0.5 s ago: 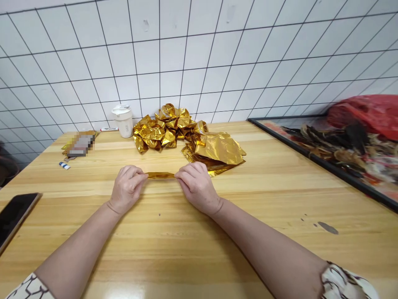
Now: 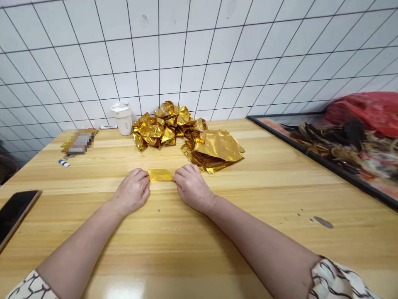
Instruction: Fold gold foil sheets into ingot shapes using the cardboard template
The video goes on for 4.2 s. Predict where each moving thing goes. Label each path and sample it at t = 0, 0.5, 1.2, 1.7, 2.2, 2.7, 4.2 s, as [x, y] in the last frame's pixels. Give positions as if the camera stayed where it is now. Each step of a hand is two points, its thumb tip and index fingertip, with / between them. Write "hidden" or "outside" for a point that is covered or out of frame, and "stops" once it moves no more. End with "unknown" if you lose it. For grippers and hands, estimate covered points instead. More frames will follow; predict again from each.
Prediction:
left hand: [147, 183]/[154, 184] [156, 189]/[157, 184] [155, 189]/[160, 184] [156, 188]/[159, 184] [155, 188]/[157, 187] [151, 186]/[151, 190] [159, 193]/[161, 180]
right hand: [176, 180]/[172, 184] [158, 189]/[158, 182] [161, 188]/[161, 183] [162, 190]/[162, 184] [163, 189]/[163, 185] [168, 186]/[172, 187] [154, 200]/[155, 177]

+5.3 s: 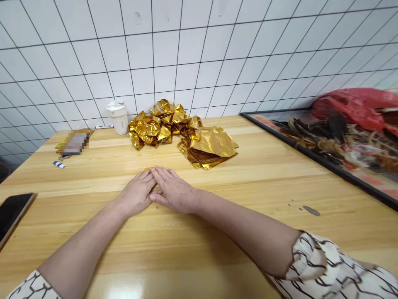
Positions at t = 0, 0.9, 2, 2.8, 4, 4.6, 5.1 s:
left hand: [161, 190]/[165, 176] [151, 196]/[146, 174] [157, 195]/[151, 173] [158, 188]/[157, 171] [155, 193]/[152, 172] [156, 192]/[154, 173] [141, 180]/[144, 179]
right hand: [147, 196]/[149, 171] [152, 195]/[155, 172] [150, 196]/[154, 171] [149, 195]/[152, 170] [152, 193]/[155, 171] [152, 195]/[153, 173] [169, 180]/[166, 178]

